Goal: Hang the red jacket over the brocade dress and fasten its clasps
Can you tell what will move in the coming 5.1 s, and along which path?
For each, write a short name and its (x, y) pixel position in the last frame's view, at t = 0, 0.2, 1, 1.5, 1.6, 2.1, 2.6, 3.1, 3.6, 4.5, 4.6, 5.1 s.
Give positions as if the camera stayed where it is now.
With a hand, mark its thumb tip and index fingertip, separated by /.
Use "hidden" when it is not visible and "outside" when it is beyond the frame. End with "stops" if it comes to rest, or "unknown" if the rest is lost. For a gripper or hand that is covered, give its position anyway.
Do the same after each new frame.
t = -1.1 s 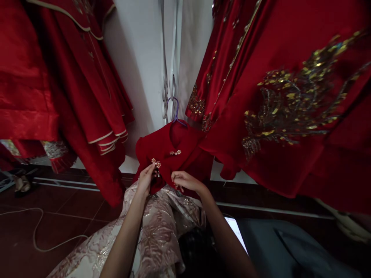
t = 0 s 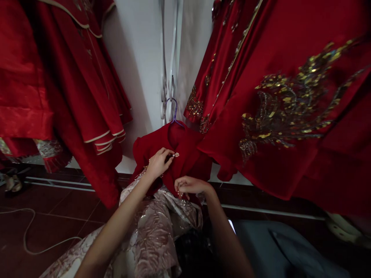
red jacket with gold clasps: (174, 158) (175, 161) (175, 162) (173, 160) (171, 163) (166, 161) (170, 163) (171, 163) (169, 142) (133, 181) stops
pale pink brocade dress: (154, 230) (154, 230) (154, 230) (154, 230) (154, 230) (154, 230) (154, 230) (154, 230) (154, 230) (158, 211) (158, 211) (157, 214)
left hand: (174, 159)/(175, 155) (175, 158)/(174, 156) (176, 154)/(174, 154) (175, 155)/(175, 155) (174, 154)/(175, 156) (173, 153)/(170, 152) (175, 153)/(172, 152) (171, 150)/(171, 147) (135, 141)/(136, 135) (149, 138)/(148, 143) (146, 138)/(144, 144) (142, 155)/(143, 156)
right hand: (179, 193)/(177, 193) (180, 193)/(177, 193) (177, 190)/(175, 186) (177, 171)/(176, 169) (178, 156)/(179, 154) (176, 141)/(179, 136) (180, 143)/(185, 136) (174, 138)/(178, 134) (187, 140)/(195, 139) (203, 139)/(203, 141) (208, 137)/(207, 139) (206, 167)/(205, 169)

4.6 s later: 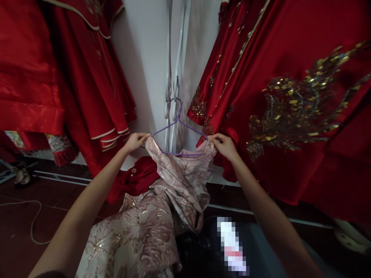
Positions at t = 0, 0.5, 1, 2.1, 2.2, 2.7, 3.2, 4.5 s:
red jacket with gold clasps: (139, 175) (139, 175) (139, 175) (139, 175) (139, 175) (139, 175) (139, 175) (147, 160)
left hand: (150, 137)/(148, 142) (146, 153)/(147, 154) (176, 162)/(178, 163) (159, 152)/(160, 151) (148, 151)/(148, 150) (144, 151)/(144, 151) (145, 139)/(148, 138) (153, 133)/(152, 134)
right hand: (212, 138)/(211, 140) (209, 167)/(208, 169) (230, 143)/(231, 144) (214, 132)/(214, 133) (213, 131)/(213, 133) (213, 131)/(213, 133) (209, 134)/(210, 136) (208, 139)/(210, 141)

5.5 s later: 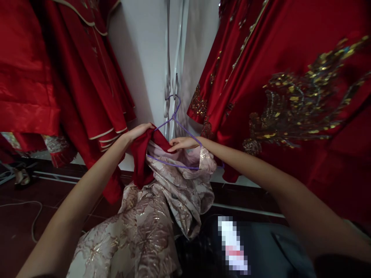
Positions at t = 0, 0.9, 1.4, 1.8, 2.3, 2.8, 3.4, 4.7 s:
red jacket with gold clasps: (144, 153) (169, 142) (174, 144) (176, 144) (175, 147) (177, 145) (176, 154) (176, 156)
left hand: (153, 128)/(155, 132) (155, 132)/(152, 135) (155, 132)/(152, 136) (156, 133)/(152, 137) (162, 142)/(159, 139) (156, 143)/(153, 140) (173, 156)/(172, 155) (175, 162)/(177, 160)
right hand: (169, 152)/(169, 150) (235, 139)/(230, 136) (223, 142)/(226, 140) (250, 149)/(243, 141) unknown

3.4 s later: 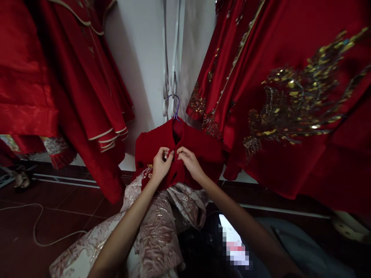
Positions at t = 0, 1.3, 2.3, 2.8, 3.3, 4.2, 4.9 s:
left hand: (173, 154)/(172, 153) (176, 161)/(177, 159) (177, 157)/(180, 157) (176, 173)/(181, 171) (185, 180)/(182, 174) (197, 197)/(193, 190) (159, 168)/(153, 162)
right hand: (178, 156)/(178, 156) (180, 159)/(178, 153) (179, 156)/(179, 148) (195, 176)/(192, 174) (183, 171)/(182, 169) (172, 142)/(175, 143) (164, 159)/(167, 156)

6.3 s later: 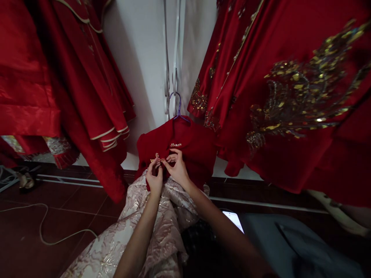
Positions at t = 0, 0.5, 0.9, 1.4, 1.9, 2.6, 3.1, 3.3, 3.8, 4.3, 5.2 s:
left hand: (161, 166)/(157, 159) (161, 165)/(159, 159) (160, 164)/(158, 160) (160, 165)/(159, 162) (158, 181)/(153, 175) (158, 178)/(156, 175) (161, 180)/(160, 176) (160, 179)/(160, 176) (161, 181)/(161, 178) (154, 179)/(154, 177) (163, 181)/(161, 178)
right hand: (166, 163)/(171, 151) (165, 163)/(168, 151) (164, 162)/(167, 151) (167, 161)/(168, 156) (183, 179)/(183, 173) (161, 175)/(161, 174) (165, 176)/(164, 174) (164, 177)/(164, 174) (165, 176)/(165, 174) (173, 169)/(173, 167) (168, 178)/(166, 176)

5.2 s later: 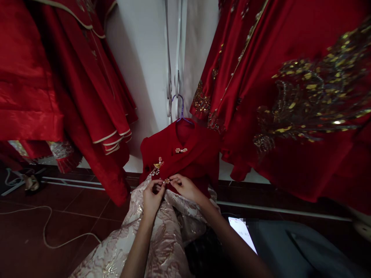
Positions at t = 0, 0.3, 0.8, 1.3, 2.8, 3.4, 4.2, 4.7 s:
red jacket with gold clasps: (181, 157) (181, 156) (180, 157) (180, 156) (182, 161) (182, 160) (182, 139) (145, 178)
pale pink brocade dress: (162, 232) (162, 232) (162, 232) (162, 232) (162, 232) (162, 232) (162, 232) (169, 207)
left hand: (166, 185)/(163, 182) (165, 185)/(162, 183) (163, 185)/(163, 183) (162, 164)/(164, 165) (183, 153)/(181, 151) (182, 154)/(186, 154) (144, 138)/(147, 135) (140, 164)/(140, 160)
right hand: (171, 182)/(169, 180) (172, 182)/(169, 181) (169, 186)/(169, 182) (171, 192)/(173, 188) (167, 199)/(171, 190) (173, 180)/(175, 179) unknown

